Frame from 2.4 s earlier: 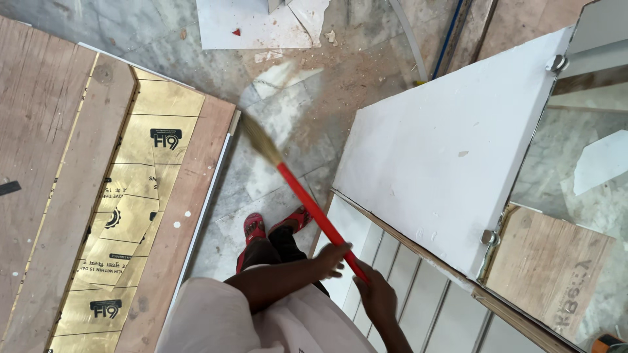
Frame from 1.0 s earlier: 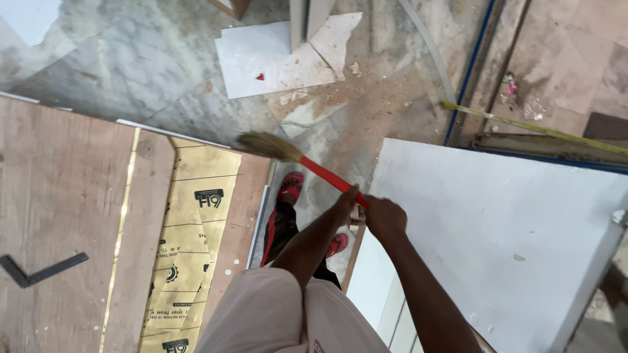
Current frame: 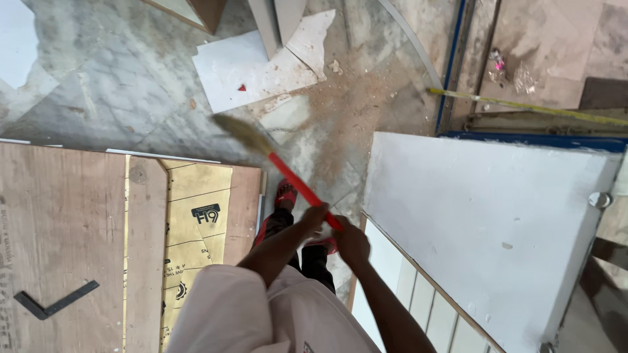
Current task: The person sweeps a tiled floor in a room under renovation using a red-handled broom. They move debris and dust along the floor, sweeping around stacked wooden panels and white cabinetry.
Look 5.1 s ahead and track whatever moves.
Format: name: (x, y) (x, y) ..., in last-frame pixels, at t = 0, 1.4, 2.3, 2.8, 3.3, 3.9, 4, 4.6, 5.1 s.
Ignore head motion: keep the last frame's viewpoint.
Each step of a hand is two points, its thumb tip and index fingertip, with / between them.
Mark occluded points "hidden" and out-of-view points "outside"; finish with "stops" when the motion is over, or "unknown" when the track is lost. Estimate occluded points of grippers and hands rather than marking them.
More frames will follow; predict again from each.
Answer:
red-handled grass broom: (285, 170) (349, 145) (326, 199) (370, 190) (381, 197) (381, 87) (378, 90) (337, 174) (282, 248)
large torn white sheet: (263, 67) (294, 57) (304, 51) stops
left hand: (328, 202)/(328, 214) (376, 198)/(367, 213) (370, 258)/(364, 269) (394, 223)/(390, 237) (395, 217)/(389, 223) (377, 149)/(365, 155) (370, 156)/(358, 165) (298, 212)/(284, 206) (233, 258)/(221, 252)
right hand: (336, 230)/(336, 218) (373, 228)/(376, 216) (382, 301)/(386, 282) (400, 261)/(405, 249) (420, 328)/(426, 312) (367, 217)/(383, 212) (350, 222)/(367, 216) (257, 255)/(278, 256) (220, 231)/(229, 245)

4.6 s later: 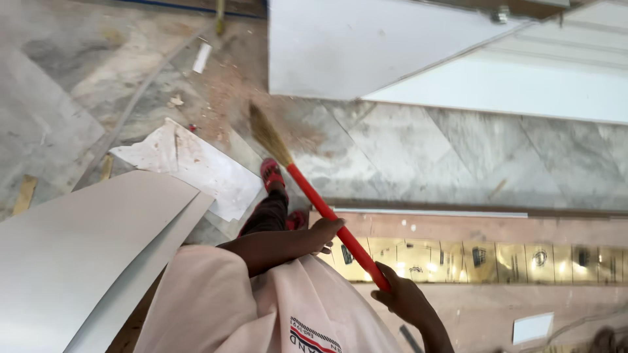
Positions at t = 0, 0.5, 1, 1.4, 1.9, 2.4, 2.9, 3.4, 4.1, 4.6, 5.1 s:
red-handled grass broom: (309, 191) (378, 224) (266, 198) (337, 215) (262, 171) (296, 193) (275, 164) (234, 154) (231, 131) (283, 155) (254, 130)
left hand: (344, 221)/(339, 228) (382, 266)/(377, 272) (299, 235)/(297, 245) (364, 277)/(357, 281) (287, 197)/(286, 210) (342, 259)/(339, 262) (294, 188)/(296, 198) (268, 202)/(264, 217) (259, 172)/(258, 188) (304, 168)/(298, 187) (291, 151)/(293, 170)
right hand: (373, 294)/(378, 265) (358, 285)/(370, 275) (298, 268)/(298, 250) (349, 305)/(360, 285) (274, 222)/(279, 212) (335, 290)/(342, 266) (273, 206)/(278, 195) (261, 230)/(267, 211) (259, 196)/(264, 178) (390, 167)/(368, 152) (311, 103)/(296, 101)

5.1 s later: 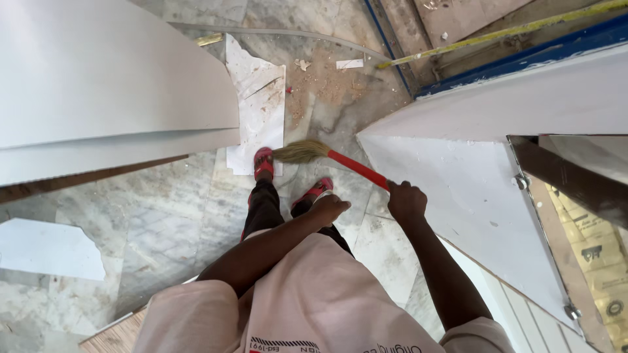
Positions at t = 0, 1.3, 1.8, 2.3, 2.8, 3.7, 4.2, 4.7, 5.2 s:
red-handled grass broom: (343, 161) (288, 115) (320, 115) (335, 103) (355, 151) (311, 117) (308, 143) (352, 258) (318, 187)
small white rectangular strip: (349, 64) (349, 64) (349, 64) (349, 64) (349, 64) (356, 16) (343, 51) stops
small pale wooden block: hidden hidden hidden (363, 169) hidden hidden (264, 215) (289, 285) (270, 241)
left hand: (349, 203)/(335, 215) (329, 130)/(336, 142) (380, 162)/(380, 172) (374, 142)/(376, 155) (368, 218)/(362, 224) (298, 180)/(290, 188) (296, 217)/(281, 224) (330, 301)/(307, 301) (303, 245)/(295, 241)
right hand: (397, 194)/(389, 181) (341, 154)/(331, 143) (387, 190)/(385, 172) (376, 162)/(373, 149) (355, 247)/(364, 238) (279, 200)/(298, 189) (279, 246)/(300, 228) (298, 314)/(315, 301) (298, 281)/(311, 268)

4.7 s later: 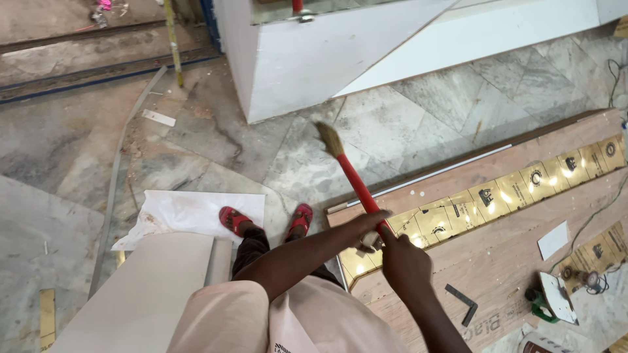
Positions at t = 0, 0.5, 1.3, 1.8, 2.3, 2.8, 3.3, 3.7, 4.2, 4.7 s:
red-handled grass broom: (356, 182) (284, 195) (479, 118) (377, 154) (466, 135) (330, 139) (303, 177) (222, 185) (237, 170) (214, 162)
small pale wooden block: (367, 245) (326, 247) (379, 221) (411, 205) hidden hidden hidden hidden hidden hidden
left hand: (391, 212)/(386, 231) (337, 217)/(332, 222) (474, 153)/(470, 161) (423, 179)/(418, 197) (462, 171)/(455, 183) (336, 158)/(336, 169) (354, 210)/(349, 219) (256, 193)/(257, 200) (281, 197)/(284, 204) (278, 201)/(282, 209)
right hand: (390, 251)/(384, 232) (364, 239)/(356, 224) (470, 160)/(473, 159) (445, 187)/(441, 180) (486, 186)/(490, 173) (346, 179)/(345, 177) (356, 241)/(349, 226) (246, 223)/(240, 224) (280, 235)/(270, 234) (283, 229)/(278, 223)

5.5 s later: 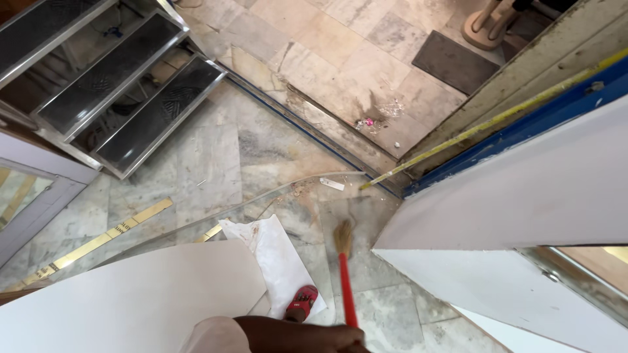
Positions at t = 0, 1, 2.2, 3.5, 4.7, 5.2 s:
red-handled grass broom: (347, 289) (323, 255) (340, 222) (359, 269) (340, 288) outside
small white rectangular strip: (332, 183) (332, 183) (343, 179) (357, 190) stops
left hand: (365, 333)/(365, 341) (366, 283)/(368, 294) (355, 259)/(352, 268) (382, 308)/(376, 314) (357, 309)/(355, 319) outside
right hand: (345, 318)/(339, 314) (371, 307)/(361, 304) (347, 279)/(344, 270) outside outside outside

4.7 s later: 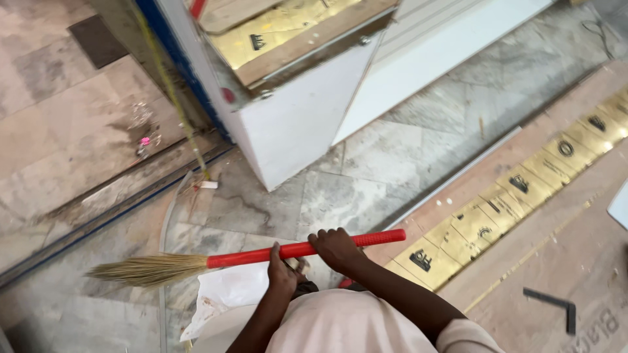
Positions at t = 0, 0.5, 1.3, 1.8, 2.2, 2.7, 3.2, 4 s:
red-handled grass broom: (245, 258) (417, 300) outside outside outside outside outside outside
small pale wooden block: hidden (364, 294) (449, 309) outside hidden hidden hidden hidden
left hand: (275, 244)/(285, 248) (372, 282)/(371, 281) (457, 311)/(458, 317) outside outside outside outside outside
right hand: (323, 247)/(320, 242) (449, 322)/(451, 317) outside outside outside outside outside outside

